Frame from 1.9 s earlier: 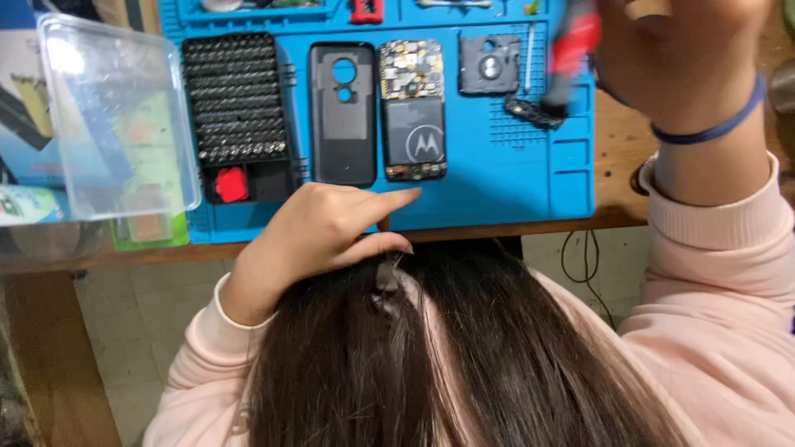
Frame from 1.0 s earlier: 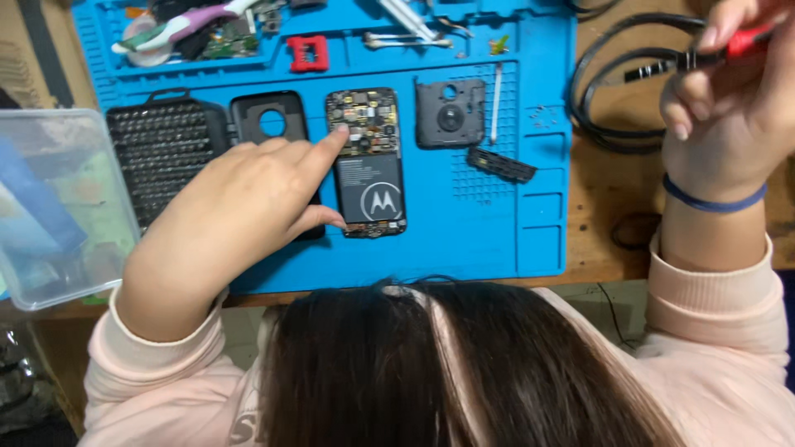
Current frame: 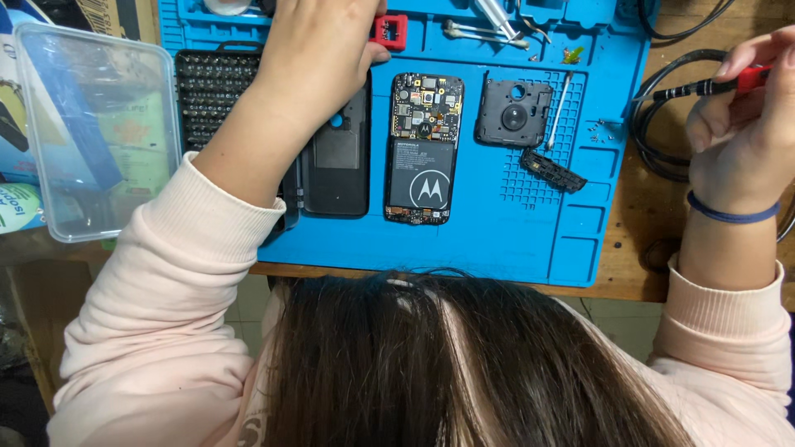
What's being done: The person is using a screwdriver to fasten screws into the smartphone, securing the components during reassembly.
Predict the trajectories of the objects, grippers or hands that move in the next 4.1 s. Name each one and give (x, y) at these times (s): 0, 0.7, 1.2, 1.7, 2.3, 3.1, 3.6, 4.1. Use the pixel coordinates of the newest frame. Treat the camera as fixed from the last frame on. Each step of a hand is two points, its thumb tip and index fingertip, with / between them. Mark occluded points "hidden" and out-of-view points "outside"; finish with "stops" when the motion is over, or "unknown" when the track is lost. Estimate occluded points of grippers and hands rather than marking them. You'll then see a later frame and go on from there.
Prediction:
red and black screwdriver: (748, 79) (767, 65) (758, 77) (721, 100) (721, 98) (554, 202) (527, 205) (519, 213)
red magnetizer block with screws: (389, 32) (454, 89) (451, 139) (451, 148) (450, 147) (460, 179) (454, 191) (453, 203)
left hand: (384, 48)/(374, 17) (438, 105)/(437, 74) (433, 148)/(454, 93) (429, 150)/(454, 100) (427, 148)/(455, 103) (452, 198)/(462, 156) (454, 200)/(464, 167) (454, 202)/(470, 187)
right hand: (785, 59)/(762, 38) outside/(794, 28) (781, 69)/(747, 71) (771, 106)/(748, 97) (771, 106)/(749, 95) (517, 204)/(502, 185) (490, 200)/(469, 184) (490, 225)/(470, 206)

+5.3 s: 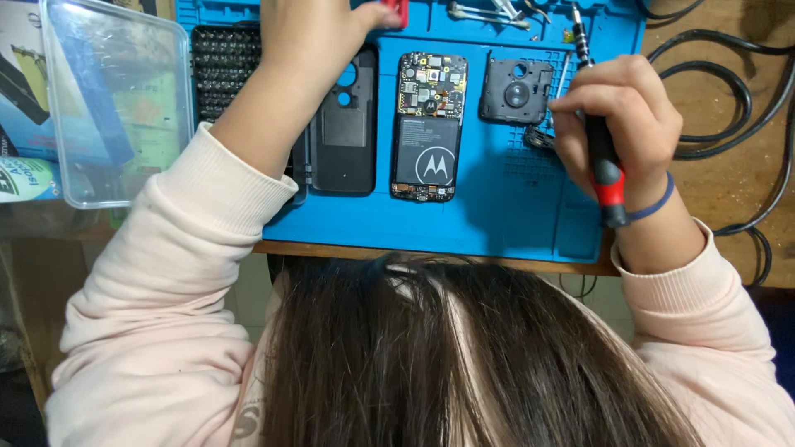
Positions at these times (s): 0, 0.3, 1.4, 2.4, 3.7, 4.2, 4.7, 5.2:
red and black screwdriver: (600, 139) (600, 127) (519, 140) (571, 113) (577, 102) (587, 103) (575, 66) (555, 67)
tiny screw: hidden hidden (459, 106) (432, 85) (439, 78) (449, 79) (463, 87) (454, 84)
right hand: (562, 103)/(562, 104) (564, 91)/(564, 87) (467, 121)/(472, 106) (554, 129)/(565, 104) (561, 121)/(576, 95) (577, 124)/(590, 95) (525, 95)/(553, 58) (499, 103)/(525, 58)

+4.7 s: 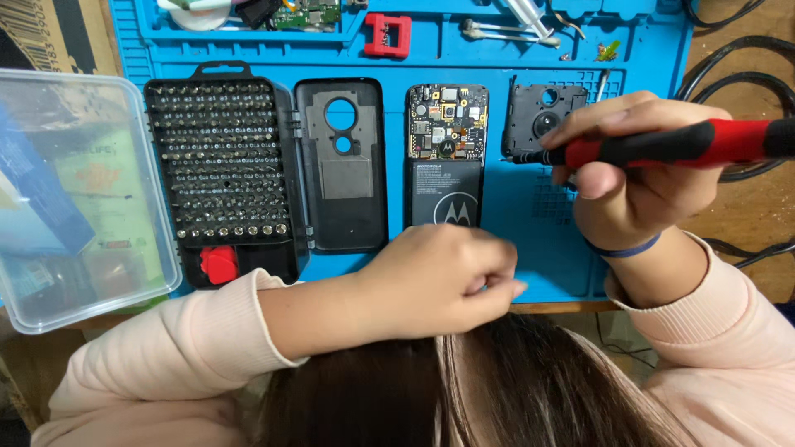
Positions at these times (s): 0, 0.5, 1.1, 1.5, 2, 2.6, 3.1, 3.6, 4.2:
red and black screwdriver: (658, 147) (625, 140) (612, 130) (608, 128) (600, 124) hidden hidden hidden hidden
tiny screw: (501, 159) (485, 151) (481, 142) (479, 142) hidden hidden hidden hidden hidden
left hand: (519, 286)/(488, 287) (499, 285)/(472, 278) (495, 284)/(474, 275) (496, 285)/(477, 275) (494, 285)/(474, 276) (626, 248)/(726, 224) (614, 175)/(691, 172) (642, 198)/(704, 183) (640, 190)/(688, 177)
right hand: (589, 180)/(621, 126) (550, 181)/(579, 120) (541, 169)/(573, 113) (536, 169)/(573, 113) (520, 147)/(541, 132) (519, 147)/(541, 162) (529, 170)/(551, 145) (519, 178)/(547, 143) (521, 176)/(553, 101)

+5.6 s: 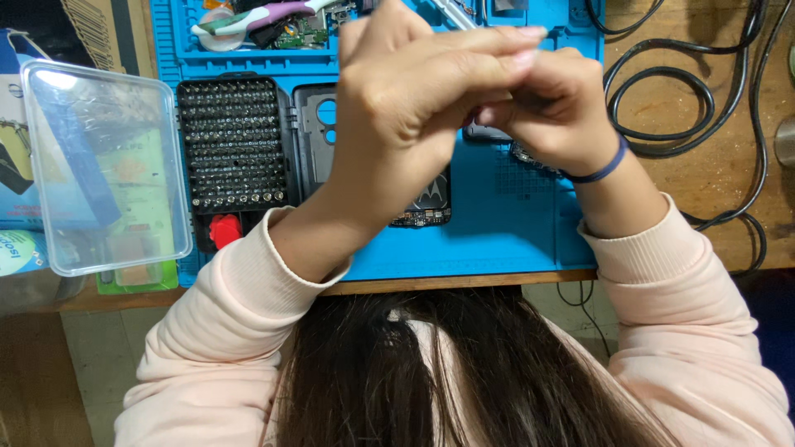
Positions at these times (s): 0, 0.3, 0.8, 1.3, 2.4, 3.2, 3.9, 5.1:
red and black screwdriver: hidden hidden hidden hidden hidden hidden (479, 106) (524, 109)
left hand: (502, 72)/(530, 53) (497, 71)/(529, 55) (492, 77)/(531, 61) (495, 79)/(533, 64) (510, 102)/(536, 72) (490, 80)/(529, 64) (477, 68)/(524, 66) (362, 82)/(359, 64)
right hand: (476, 119)/(481, 88) (457, 118)/(485, 73) (474, 125)/(484, 96) (465, 115)/(493, 101) (467, 137)/(466, 75) (456, 121)/(483, 71) (461, 98)/(477, 105) (470, 88)/(481, 80)

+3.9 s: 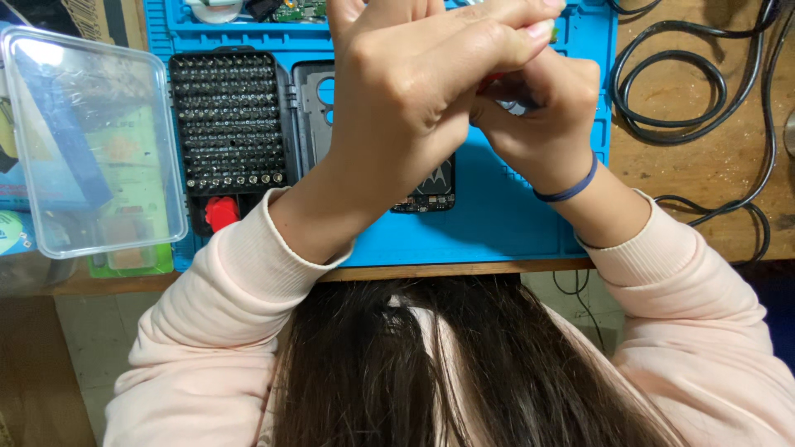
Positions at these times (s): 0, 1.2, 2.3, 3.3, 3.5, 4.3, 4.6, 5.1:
red and black screwdriver: (492, 84) (540, 89) (553, 102) (627, 43) (628, 50) (629, 30) stops
red magnetizer block with screws: hidden (382, 27) (397, 43) (490, 105) (490, 107) (490, 95) (490, 77) (487, 77)
left hand: (497, 40)/(548, 39) (364, 61)/(361, 42) (395, 65)/(385, 44) (482, 107)/(497, 79) (476, 108)/(495, 81) (479, 109)/(491, 56) (478, 74)/(507, 43) (478, 67)/(510, 43)
right hand: (471, 78)/(488, 86) (484, 65)/(495, 57) (491, 68)/(505, 55) (629, 56)/(634, 21) (631, 70)/(639, 9) (631, 39)/(617, 16) (636, 35)/(625, 19) (628, 34)/(620, 18)

